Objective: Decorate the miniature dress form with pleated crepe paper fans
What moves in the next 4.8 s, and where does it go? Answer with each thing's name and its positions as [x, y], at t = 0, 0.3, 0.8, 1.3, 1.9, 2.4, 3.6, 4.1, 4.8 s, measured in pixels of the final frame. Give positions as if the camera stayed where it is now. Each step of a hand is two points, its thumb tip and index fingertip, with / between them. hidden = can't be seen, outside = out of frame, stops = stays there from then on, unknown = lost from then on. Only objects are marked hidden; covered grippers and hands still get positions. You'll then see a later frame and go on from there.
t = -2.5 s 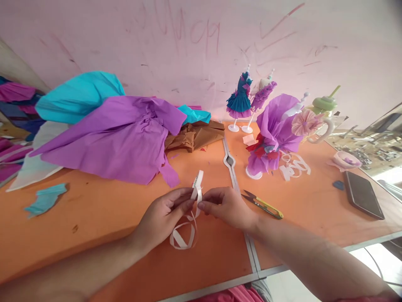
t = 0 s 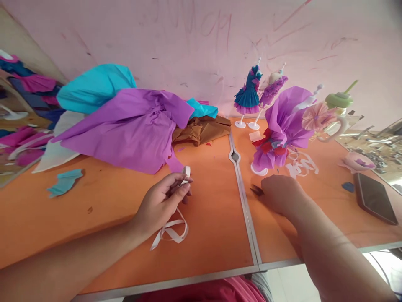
white tape roll with trailing backing strip: [187, 176] [189, 177] [198, 185] [198, 186] [198, 188] hidden [186, 177] stops
yellow and black thread snips: [259, 191] [241, 178] [210, 194] [210, 199] [209, 198] [213, 193] [218, 196] [224, 197] [233, 198]
left hand: [188, 185]/[188, 183] [189, 187]/[191, 183] [198, 201]/[202, 197] [200, 203]/[203, 201] [202, 205]/[205, 204] unknown
right hand: [262, 196]/[267, 195] [243, 182]/[243, 184] [209, 199]/[212, 191] [205, 209]/[210, 195] [204, 206]/[214, 198] [210, 198]/[221, 194] [212, 202]/[219, 190] [209, 209]/[203, 202] [279, 166]/[274, 162]

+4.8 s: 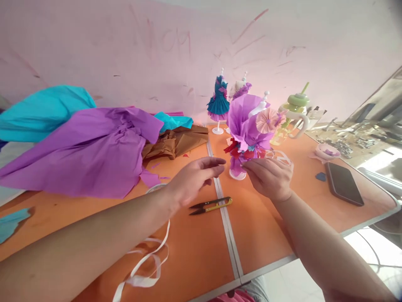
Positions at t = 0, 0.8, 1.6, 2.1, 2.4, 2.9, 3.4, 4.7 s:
left hand: [223, 167]/[223, 163] [240, 156]/[237, 157] [246, 157]/[243, 160] [246, 156]/[243, 161] [243, 158]/[242, 160] [242, 158]/[237, 159] unknown
right hand: [247, 169]/[242, 166] [245, 158]/[251, 159] [249, 163]/[252, 159] [244, 162]/[252, 157] [245, 161]/[249, 163] stops

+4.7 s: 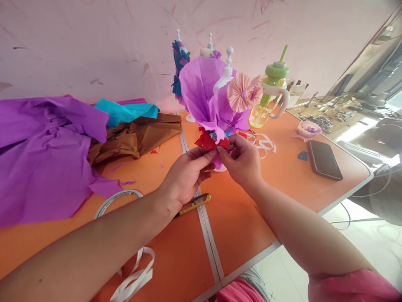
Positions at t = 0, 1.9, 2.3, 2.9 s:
miniature dress form with purple crepe dress and red bow: [217, 111] [224, 113] [212, 118] [217, 115]
right hand: [219, 149]/[224, 150] [219, 141]/[249, 111] [209, 150]/[232, 118] [209, 149]/[238, 118]

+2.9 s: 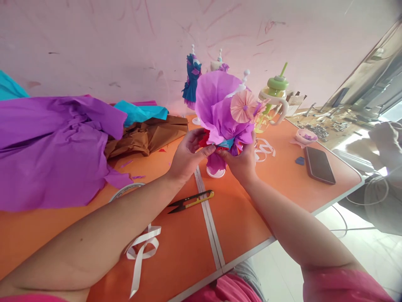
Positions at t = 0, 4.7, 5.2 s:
miniature dress form with purple crepe dress and red bow: [225, 120] [214, 129] [217, 128]

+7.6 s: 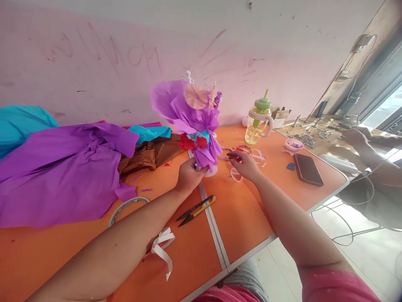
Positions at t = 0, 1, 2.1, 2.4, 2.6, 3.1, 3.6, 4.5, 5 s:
miniature dress form with purple crepe dress and red bow: [195, 126] [221, 131] [213, 115] [208, 119] [205, 119] [203, 119] [197, 121] [203, 120] [210, 116]
left hand: [208, 167]/[205, 167] [208, 165]/[203, 168] [207, 165]/[206, 160] [197, 148]/[185, 135] [186, 136]/[183, 136] [185, 137]/[183, 140] [181, 138]/[179, 138] [183, 134]/[181, 138] [206, 154]/[194, 136]
right hand: [233, 161]/[228, 157] [239, 154]/[235, 154] [223, 163]/[222, 166] [222, 163]/[221, 167] [219, 164]/[218, 168] [217, 165]/[216, 170] [217, 166]/[217, 170] [218, 165]/[217, 168] [220, 163]/[219, 168]

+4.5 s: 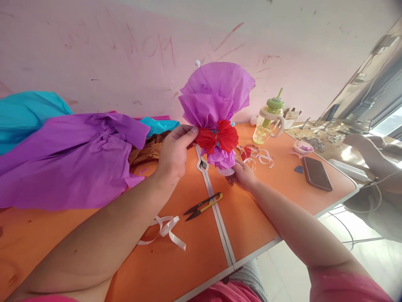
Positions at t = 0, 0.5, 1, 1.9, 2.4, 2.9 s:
miniature dress form with purple crepe dress and red bow: [217, 116] [224, 113] [219, 114] [212, 120] [228, 116] [220, 118]
left hand: [199, 130]/[195, 133] [220, 151]/[208, 132] [203, 131]/[206, 135] unknown

